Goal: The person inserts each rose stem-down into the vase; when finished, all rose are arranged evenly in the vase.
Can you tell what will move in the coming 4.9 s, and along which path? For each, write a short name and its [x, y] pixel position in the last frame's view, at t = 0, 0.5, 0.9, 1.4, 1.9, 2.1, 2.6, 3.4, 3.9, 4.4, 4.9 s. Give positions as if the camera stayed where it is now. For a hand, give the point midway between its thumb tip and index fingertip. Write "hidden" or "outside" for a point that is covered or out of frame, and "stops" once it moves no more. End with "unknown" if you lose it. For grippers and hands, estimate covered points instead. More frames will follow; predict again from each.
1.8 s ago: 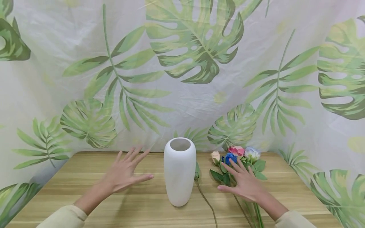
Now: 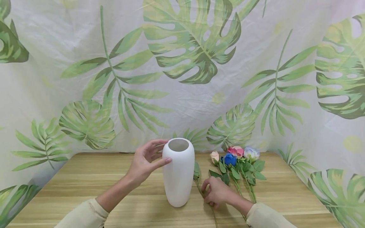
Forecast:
dark blue rose: [197, 176] [197, 166] [201, 151] [206, 138] [217, 128] [222, 123] [235, 111] [241, 98] [235, 89] [227, 91] [223, 96]
right hand: [197, 196] [200, 188] [200, 174] [201, 159] [206, 147] [208, 142] [216, 129] [217, 117] [210, 110] [202, 110] [198, 114]

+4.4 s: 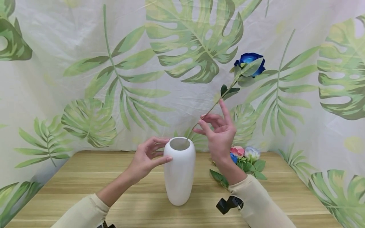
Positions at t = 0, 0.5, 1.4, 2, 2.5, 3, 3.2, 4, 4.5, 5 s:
dark blue rose: [229, 91] [224, 95] [210, 103] [202, 105] [196, 109] [175, 138] stops
left hand: [163, 151] [164, 151] [163, 151] [163, 150] [163, 150] [163, 150] [163, 150] [163, 150] [163, 151] [163, 161]
right hand: [203, 109] [199, 113] [192, 120] [186, 126] [184, 133] [186, 140] [191, 141] [217, 169] [224, 183] [224, 189]

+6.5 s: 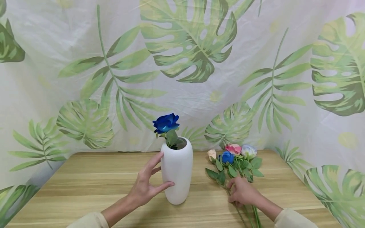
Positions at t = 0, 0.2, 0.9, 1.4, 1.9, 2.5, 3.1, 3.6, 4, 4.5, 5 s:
peach rose: [222, 179] [221, 177] [220, 162] [214, 152] [223, 143] [219, 136] [220, 129] [223, 125] [231, 121] [237, 114] [236, 113]
right hand: [220, 193] [218, 190] [214, 175] [210, 169] [208, 162] [209, 155] [207, 151] [206, 148] [208, 143] [210, 133] [210, 126]

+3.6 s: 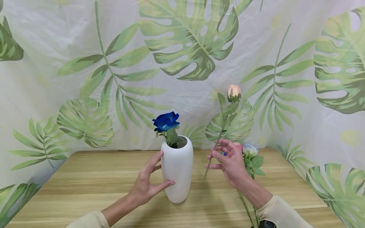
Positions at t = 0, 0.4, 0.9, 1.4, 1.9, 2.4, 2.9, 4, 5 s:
peach rose: [224, 124] [231, 119] [238, 113] [238, 112] [238, 106] [232, 102] [217, 101] [204, 102] [193, 106]
right hand: [206, 146] [209, 141] [211, 131] [211, 124] [210, 119] [204, 119] [193, 121] [187, 122] [181, 133]

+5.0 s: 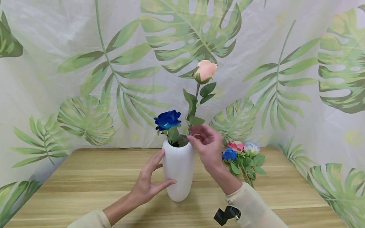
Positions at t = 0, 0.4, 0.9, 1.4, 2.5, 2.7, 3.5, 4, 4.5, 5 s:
peach rose: [194, 104] [184, 125] stops
lighter blue rose with green stem: [235, 170] [235, 170] [235, 170] [235, 170] [235, 170] [236, 174] [230, 171] [225, 160] [225, 145] [227, 136]
right hand: [183, 131] [183, 133] [190, 137] [203, 143] [233, 182] [230, 188] [227, 187] [220, 177] [219, 164] [218, 156]

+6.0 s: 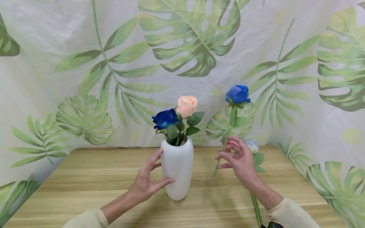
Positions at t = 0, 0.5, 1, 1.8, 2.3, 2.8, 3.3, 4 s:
lighter blue rose with green stem: [232, 124] [232, 123] [235, 116] [237, 110] [241, 109] [230, 110] [233, 102] [234, 106]
right hand: [215, 145] [214, 142] [214, 141] [213, 130] [213, 125] [212, 122] [210, 118] [210, 116]

